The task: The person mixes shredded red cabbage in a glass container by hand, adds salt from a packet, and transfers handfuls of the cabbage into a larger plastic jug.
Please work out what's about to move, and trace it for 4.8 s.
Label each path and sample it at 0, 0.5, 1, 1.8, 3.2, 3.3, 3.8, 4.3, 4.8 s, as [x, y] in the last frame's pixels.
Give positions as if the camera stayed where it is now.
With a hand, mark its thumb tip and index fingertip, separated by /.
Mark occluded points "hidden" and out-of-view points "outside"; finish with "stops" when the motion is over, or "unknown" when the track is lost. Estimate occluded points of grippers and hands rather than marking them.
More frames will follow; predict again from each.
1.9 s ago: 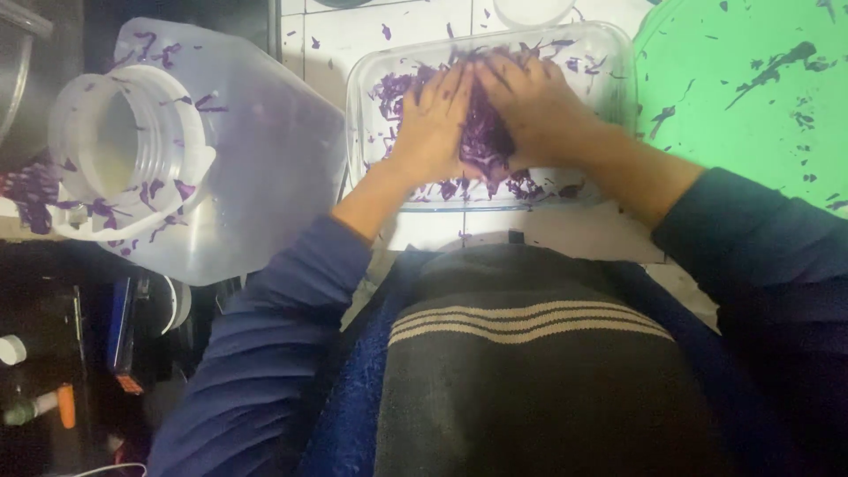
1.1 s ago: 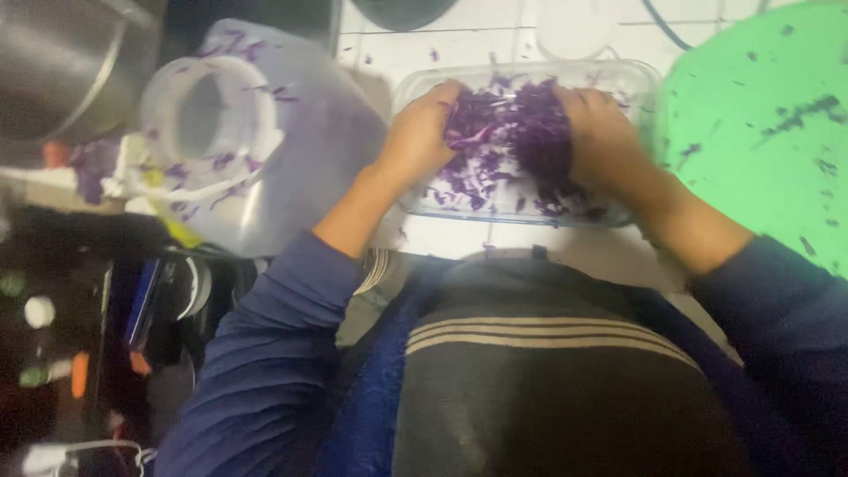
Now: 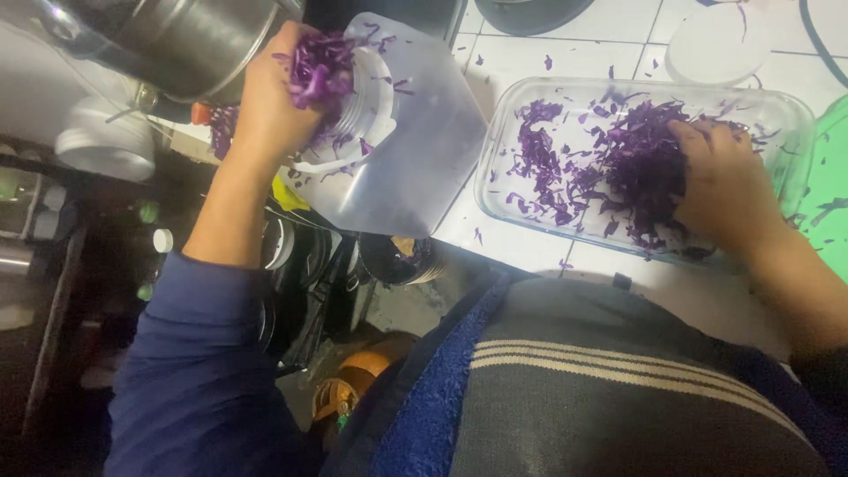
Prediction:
shredded red cabbage: [645, 166] [646, 166] [646, 161] [648, 153] [627, 163] [625, 164] [636, 162] [633, 169] [631, 152]
handful of shredded red cabbage: [319, 70] [339, 78] hidden hidden hidden hidden hidden hidden hidden
left hand: [335, 86]/[316, 38] [345, 98]/[344, 77] [315, 115]/[312, 106] [627, 143]/[621, 102] [598, 169]/[609, 149] [593, 164]/[602, 156] [578, 182]/[583, 97] [613, 204]/[641, 132] [620, 165]/[607, 149]
right hand: [682, 186]/[677, 124] [681, 193]/[678, 125] [678, 191]/[679, 119] [657, 187]/[692, 111] [646, 175]/[651, 154] [653, 169]/[655, 162] [713, 192]/[687, 131] [652, 192]/[658, 156] [651, 166]/[660, 147]

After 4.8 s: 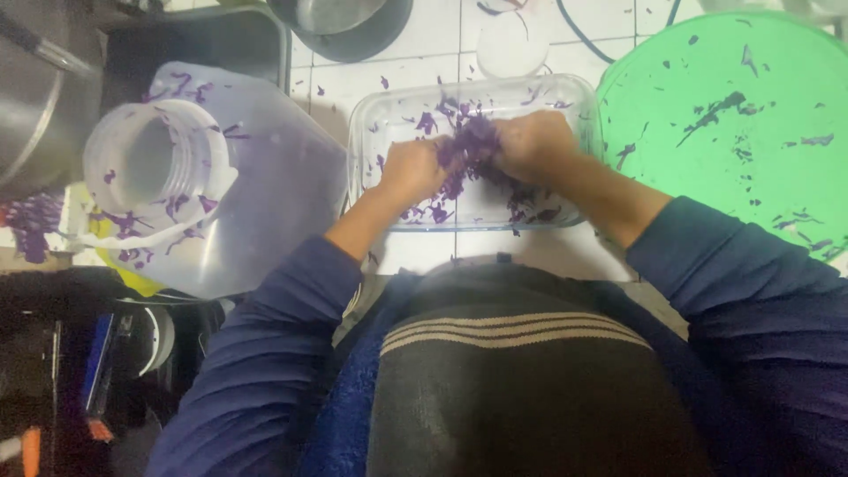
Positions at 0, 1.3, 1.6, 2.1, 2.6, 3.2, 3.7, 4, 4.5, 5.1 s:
shredded red cabbage: [470, 146] [467, 163] [463, 155] [465, 161] [464, 135] [479, 171] stops
handful of shredded red cabbage: hidden hidden hidden hidden hidden [421, 133] [145, 120] [97, 135] [126, 140] hidden
left hand: [463, 158]/[451, 148] [454, 114]/[465, 130] [428, 92]/[450, 110] [461, 209]/[451, 107] [481, 159]/[452, 91] [409, 109]/[415, 98] [49, 82]/[85, 73] [98, 117]/[88, 107] [163, 152]/[134, 124] [148, 151]/[169, 132]
right hand: [486, 153]/[489, 137] [474, 120]/[462, 128] [491, 99]/[488, 93] [470, 212]/[473, 110] [470, 161]/[469, 122] [502, 153]/[510, 125] [511, 155]/[514, 131] [512, 157]/[514, 133] [513, 158]/[517, 136] [514, 159]/[520, 136]

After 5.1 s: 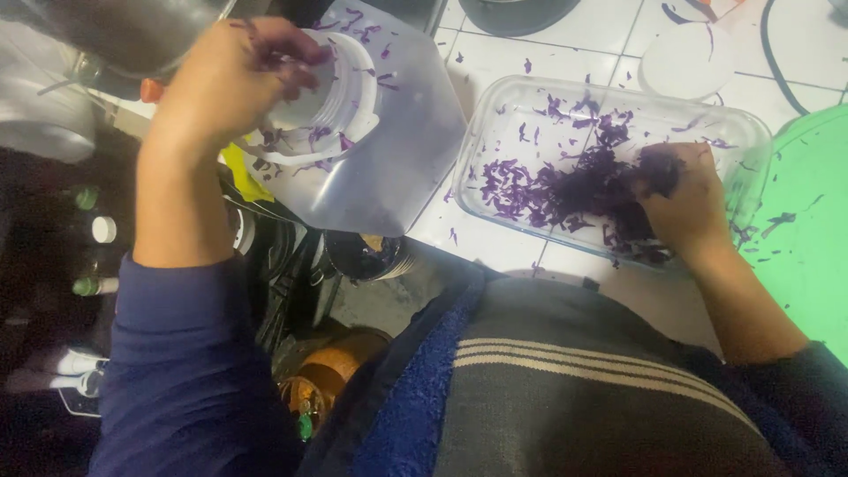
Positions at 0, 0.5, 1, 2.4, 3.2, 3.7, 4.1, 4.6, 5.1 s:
shredded red cabbage: [592, 183] [592, 172] [599, 167] [618, 153] [548, 103] hidden hidden hidden hidden
left hand: [296, 78]/[318, 65] [551, 167]/[567, 126] [564, 183]/[559, 168] [616, 128]/[617, 109] [524, 60]/[564, 48] unknown
right hand: [633, 180]/[649, 158] [632, 194]/[637, 128] [617, 200]/[626, 183] [669, 129]/[636, 114] [628, 176]/[639, 145] [628, 175]/[635, 148] [647, 179]/[653, 153] [650, 165]/[659, 129] [613, 141]/[646, 77]

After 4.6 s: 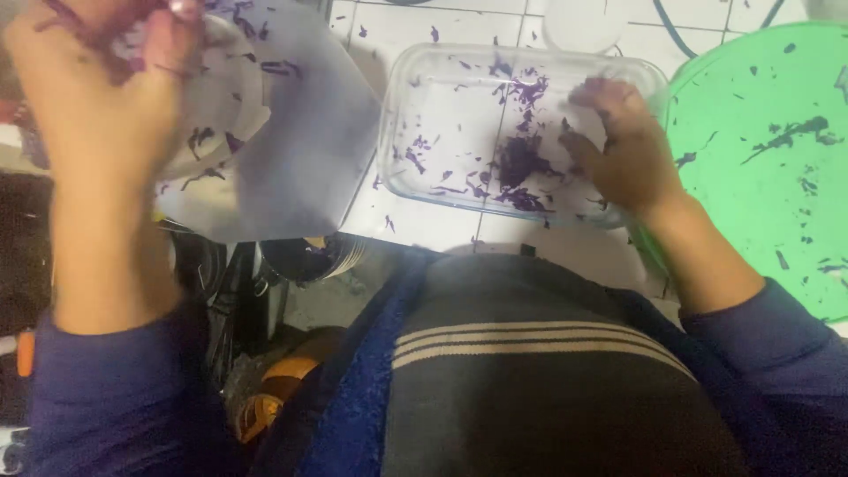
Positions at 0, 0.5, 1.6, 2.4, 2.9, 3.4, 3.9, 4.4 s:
small pile of red cabbage shreds: [519, 162] [519, 162] hidden [595, 147] [646, 179] [586, 221] [488, 214] [420, 92]
left hand: [184, 37]/[203, 19] [446, 54]/[495, 51] [399, 126]/[408, 94] [519, 201]/[534, 99] [632, 199]/[659, 144] [575, 248]/[612, 227] [492, 223]/[488, 200] [431, 50]/[440, 59]
right hand: [567, 139]/[571, 102] [529, 118]/[552, 50] [431, 171]/[424, 124] [671, 150]/[656, 104] [703, 129]/[685, 97] [666, 146]/[661, 102] [652, 146]/[650, 107] [646, 145]/[651, 110]

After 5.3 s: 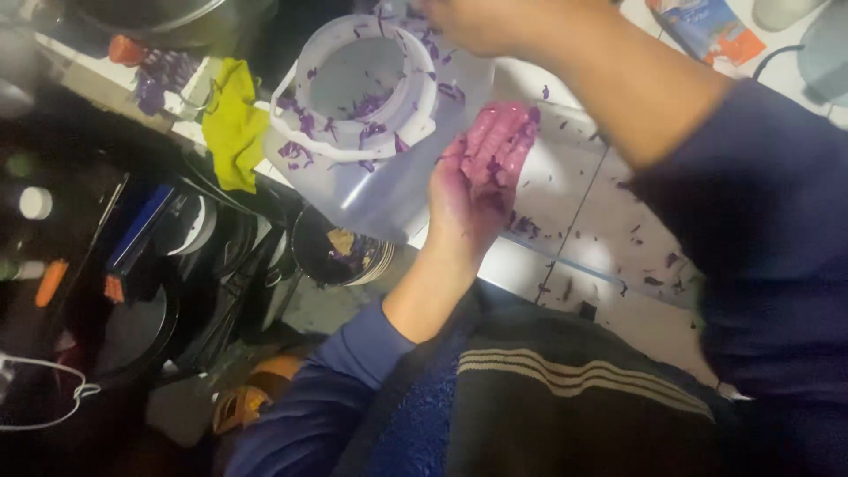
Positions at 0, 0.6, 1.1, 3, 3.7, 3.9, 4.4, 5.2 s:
bunch of red cabbage scraps: hidden hidden hidden hidden [438, 301] [464, 305] [446, 280] [415, 232]
left hand: [466, 134]/[500, 107] [477, 128]/[500, 107] [433, 205]/[451, 210] unknown
right hand: [423, 6]/[434, 8] [526, 158]/[513, 144] [298, 202]/[262, 137] [682, 252]/[677, 221] [600, 322]/[585, 305] [613, 309]/[603, 288] [482, 280]/[475, 270] [613, 245]/[609, 232]

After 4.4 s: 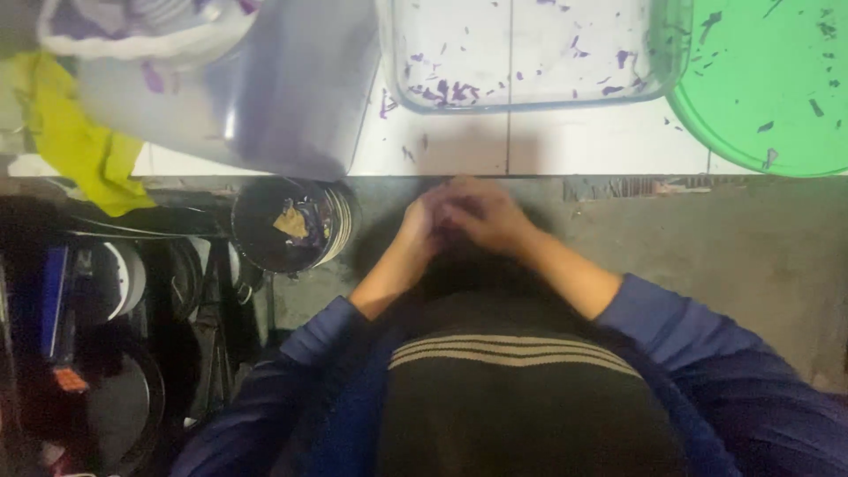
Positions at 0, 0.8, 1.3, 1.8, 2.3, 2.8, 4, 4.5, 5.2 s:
bunch of red cabbage scraps: [418, 226] [364, 192] [370, 176] [424, 140] [435, 127] [501, 60] [509, 77] [513, 71] [480, 77]
left hand: [438, 191]/[458, 188] [341, 165]/[358, 166] [343, 145]/[360, 148] [404, 105]/[419, 108] [416, 87]/[434, 94] [490, 27]/[530, 19] [501, 50]/[523, 49] [503, 43]/[524, 42] [469, 45]/[489, 49]
right hand: [449, 206]/[438, 200] [560, 115]/[551, 105] [404, 76]/[394, 75] [568, 47]/[554, 42] [580, 138]/[601, 113] [523, 43]/[524, 31] [710, 0]/outside [685, 32]/[688, 17] [775, 11]/[786, 2]

